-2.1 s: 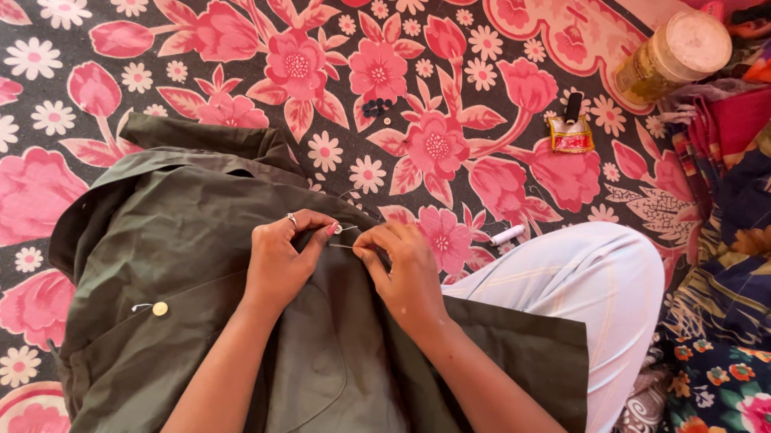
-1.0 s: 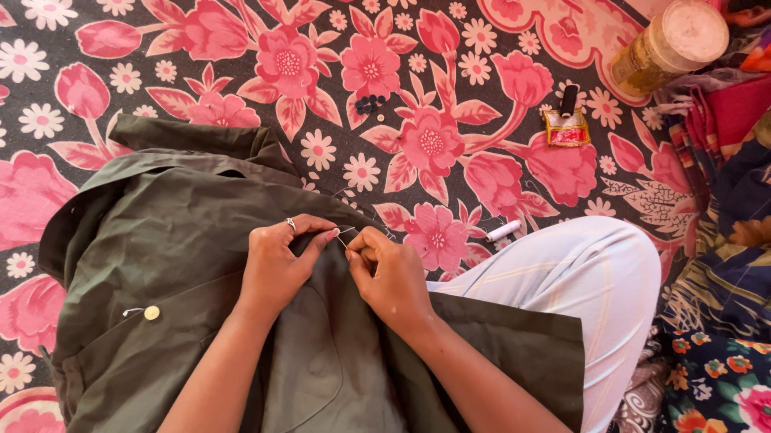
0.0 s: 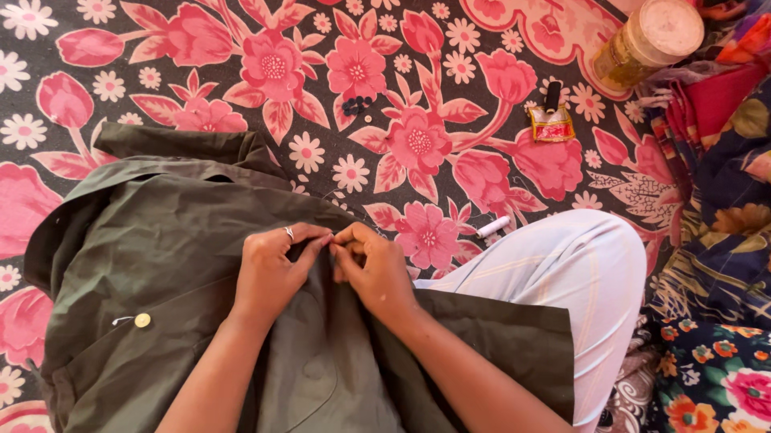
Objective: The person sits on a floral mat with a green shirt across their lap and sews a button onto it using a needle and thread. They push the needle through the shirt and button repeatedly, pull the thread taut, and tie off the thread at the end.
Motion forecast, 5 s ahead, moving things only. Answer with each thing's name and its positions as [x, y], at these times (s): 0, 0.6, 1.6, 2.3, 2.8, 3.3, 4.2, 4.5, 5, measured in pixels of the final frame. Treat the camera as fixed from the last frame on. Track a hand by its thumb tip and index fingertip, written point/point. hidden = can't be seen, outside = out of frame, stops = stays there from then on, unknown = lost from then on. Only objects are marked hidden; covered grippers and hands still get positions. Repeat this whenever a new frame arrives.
small cream button: [331, 238] [329, 233] [310, 223] [312, 226] [330, 234] [353, 264] [350, 258] stops
sewing needle with white thread: [333, 244] [320, 222] [302, 216] [306, 219] [318, 217] [345, 240] [354, 240] [350, 239] [388, 217]
left hand: [323, 238]/[322, 230] [319, 235]/[322, 225] [302, 222]/[301, 219] [305, 222]/[304, 220] [322, 234]/[323, 228] [342, 261]/[349, 250] [344, 263]/[347, 250] [342, 258]/[346, 247] [339, 261]/[341, 253]
right hand: [334, 247]/[336, 246] [339, 253]/[329, 243] [419, 240]/[406, 251] [428, 325]/[400, 318] [442, 194]/[447, 192] [349, 243]/[344, 249] [362, 223]/[365, 227] [355, 235]/[355, 228] [405, 201]/[410, 196]

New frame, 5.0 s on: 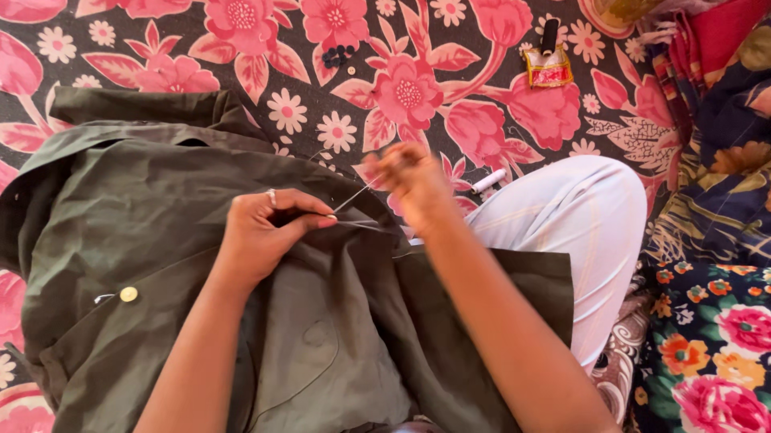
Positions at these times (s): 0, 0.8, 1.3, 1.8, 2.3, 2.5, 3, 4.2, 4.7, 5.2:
dark green shirt: [239, 283] [234, 275] [236, 274] [242, 275] [239, 274] [237, 275] [239, 275] [242, 272] [246, 256] [256, 255]
small cream button: [331, 218] [305, 192] [307, 192] [309, 198] [321, 212] [318, 212] [320, 214] [319, 207] stops
sewing needle with white thread: [372, 176] [499, 101] [534, 114] [491, 138] [350, 179] [330, 201] [332, 207] [413, 134] [349, 174] [337, 199]
left hand: [323, 222]/[325, 212] [295, 187]/[299, 186] [297, 188]/[298, 186] [298, 193]/[300, 192] [313, 207]/[313, 206] [312, 209]/[312, 208] [313, 209]/[314, 206] [323, 222]/[311, 204] [304, 212]/[302, 211] [304, 213]/[304, 208]
right hand: [388, 157]/[393, 152] [510, 92]/[504, 94] [550, 105]/[550, 102] [493, 143]/[489, 138] [365, 183]/[346, 175] [350, 200]/[331, 197] [350, 213]/[332, 210] [425, 121]/[413, 117] [366, 179]/[351, 171] [349, 204]/[338, 197]

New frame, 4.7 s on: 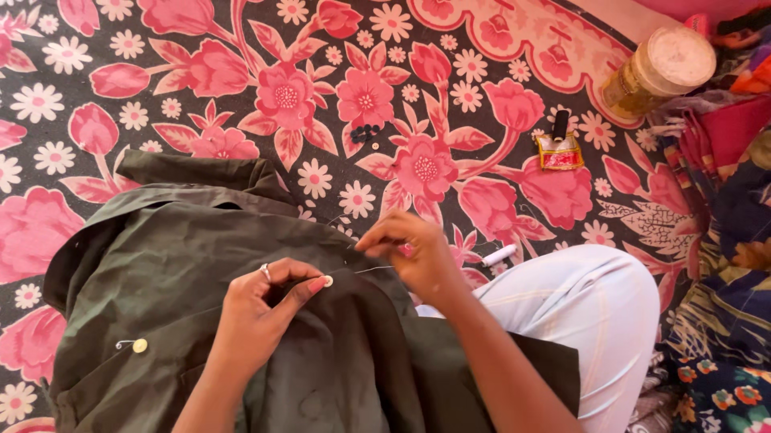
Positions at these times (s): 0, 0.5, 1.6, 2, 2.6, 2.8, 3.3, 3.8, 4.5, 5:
dark green shirt: [260, 322] [268, 324] [263, 341] [270, 333] [270, 330] [270, 329] [268, 329] [261, 334] stops
small cream button: [328, 280] [326, 282] [337, 296] [347, 316] [343, 326] [344, 324] [332, 305] [330, 301] [337, 288] [334, 290]
sewing needle with white thread: [364, 249] [349, 274] [345, 247] [390, 243] [347, 314] [347, 311] [346, 297] [338, 292] [344, 279] [341, 280]
left hand: [318, 283]/[317, 281] [317, 287]/[317, 281] [325, 299]/[327, 292] [326, 326]/[345, 317] [323, 330]/[330, 323] [334, 332]/[328, 324] [320, 307]/[319, 305] [322, 302]/[317, 301] [325, 290]/[321, 288] [325, 291]/[321, 289]
right hand: [379, 254]/[365, 247] [360, 279]/[349, 274] [363, 250]/[363, 246] [401, 252]/[403, 246] [353, 311]/[364, 303] [358, 303]/[364, 296] [361, 295]/[360, 293] [356, 303]/[356, 294] [339, 291]/[359, 291] [353, 288]/[357, 285]

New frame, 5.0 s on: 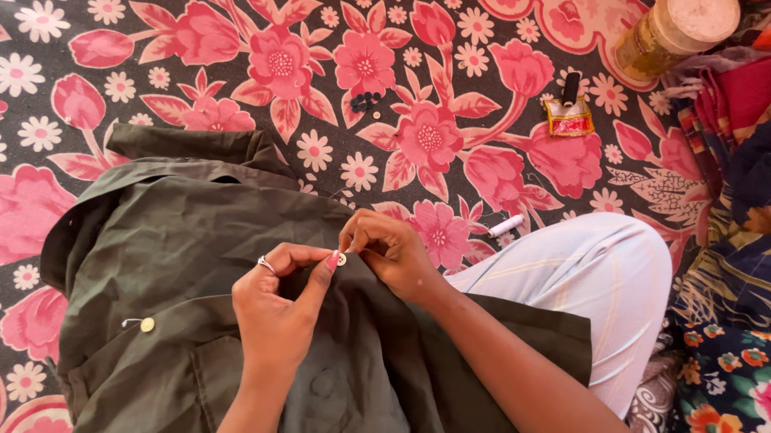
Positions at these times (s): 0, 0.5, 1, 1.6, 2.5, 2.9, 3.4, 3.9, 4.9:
dark green shirt: [265, 307] [269, 303] [263, 300] [270, 299] [262, 306] [259, 318] [259, 327] [260, 313] [259, 297]
small cream button: [340, 259] [351, 256] [341, 245] [334, 242] [326, 233] [323, 235] [327, 240] [326, 234] [333, 233]
sewing needle with white thread: [346, 250] [356, 248] [347, 241] [342, 238] [336, 228] hidden hidden hidden [337, 233]
left hand: [331, 259]/[326, 257] [338, 259]/[334, 253] [332, 245]/[325, 246] [325, 243]/[321, 242] [318, 233]/[312, 232] [316, 236]/[310, 235] [320, 240]/[315, 240] [320, 235]/[315, 236] [329, 227]/[324, 236]
right hand: [358, 258]/[362, 254] [352, 255]/[370, 254] [356, 248]/[359, 244] [343, 260]/[339, 250] [355, 228]/[335, 233] [356, 227]/[334, 229] [371, 217]/[345, 219] [351, 229]/[334, 221] [356, 237]/[351, 232]

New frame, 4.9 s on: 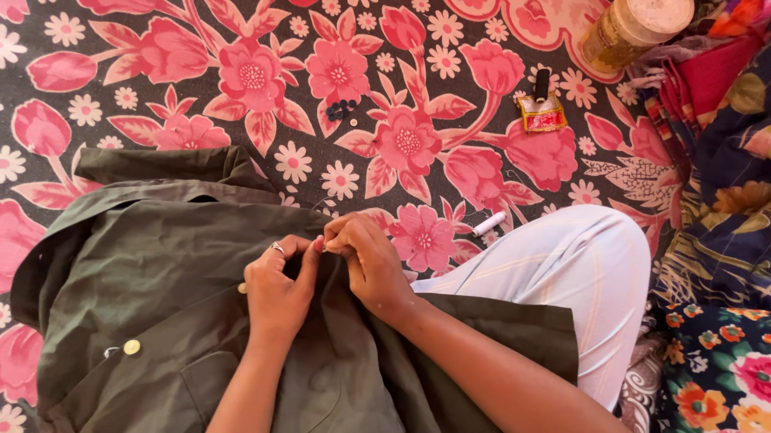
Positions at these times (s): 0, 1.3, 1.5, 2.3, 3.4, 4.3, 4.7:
dark green shirt: [251, 316] [261, 318] [260, 320] [255, 324] [269, 331] [238, 354] [242, 349]
small cream button: [322, 245] [323, 240] [328, 240] [311, 238] [299, 247] [305, 275] [308, 274]
sewing needle with white thread: [325, 245] [332, 243] [336, 243] [524, 130] [491, 167] [314, 302] [319, 299]
left hand: [317, 240]/[312, 249] [318, 240]/[316, 246] [325, 240]/[321, 245] [308, 232]/[299, 242] [291, 246]/[288, 244] [290, 279]/[297, 271] [297, 278]/[305, 273]
right hand: [345, 248]/[339, 243] [343, 245]/[345, 243] [351, 247]/[348, 244] [527, 133]/[525, 144] [492, 172]/[488, 166] [339, 299]/[328, 289] [327, 302]/[327, 293]

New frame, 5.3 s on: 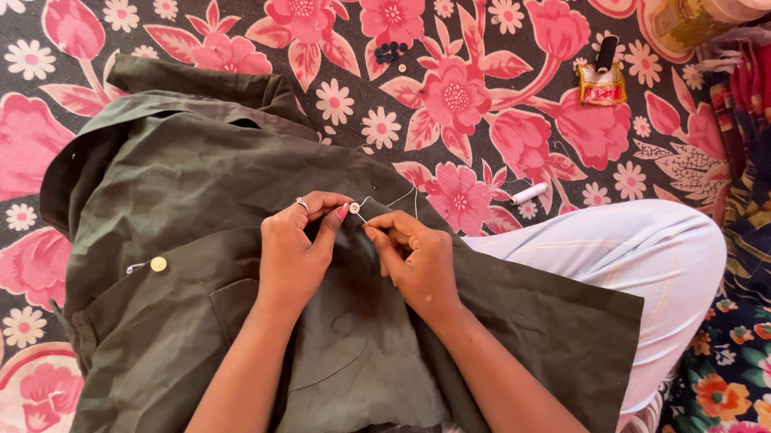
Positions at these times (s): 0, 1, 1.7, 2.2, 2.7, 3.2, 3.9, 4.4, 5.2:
dark green shirt: [277, 274] [279, 258] [283, 254] [281, 257] stops
small cream button: [354, 207] [369, 214] [362, 206] [358, 200] [370, 212] [336, 188] [376, 219] [378, 230] [353, 202]
sewing needle with white thread: [363, 219] [371, 221] [375, 217] [360, 211] [357, 193] [316, 175] [369, 195] [376, 209] [477, 176]
left hand: [338, 208]/[345, 199] [363, 220]/[367, 205] [363, 225]/[371, 207] [348, 205]/[353, 186] [359, 217]/[365, 203] [329, 185]/[324, 183] [362, 218]/[373, 207] [364, 230]/[376, 218] [343, 201]/[345, 196]
right hand: [372, 230]/[369, 232] [379, 229]/[379, 227] [377, 225]/[373, 226] [371, 235]/[359, 225] [377, 225]/[375, 223] [389, 278]/[400, 262] [416, 179]/[421, 173] [382, 205]/[385, 211] [495, 160]/[494, 171]

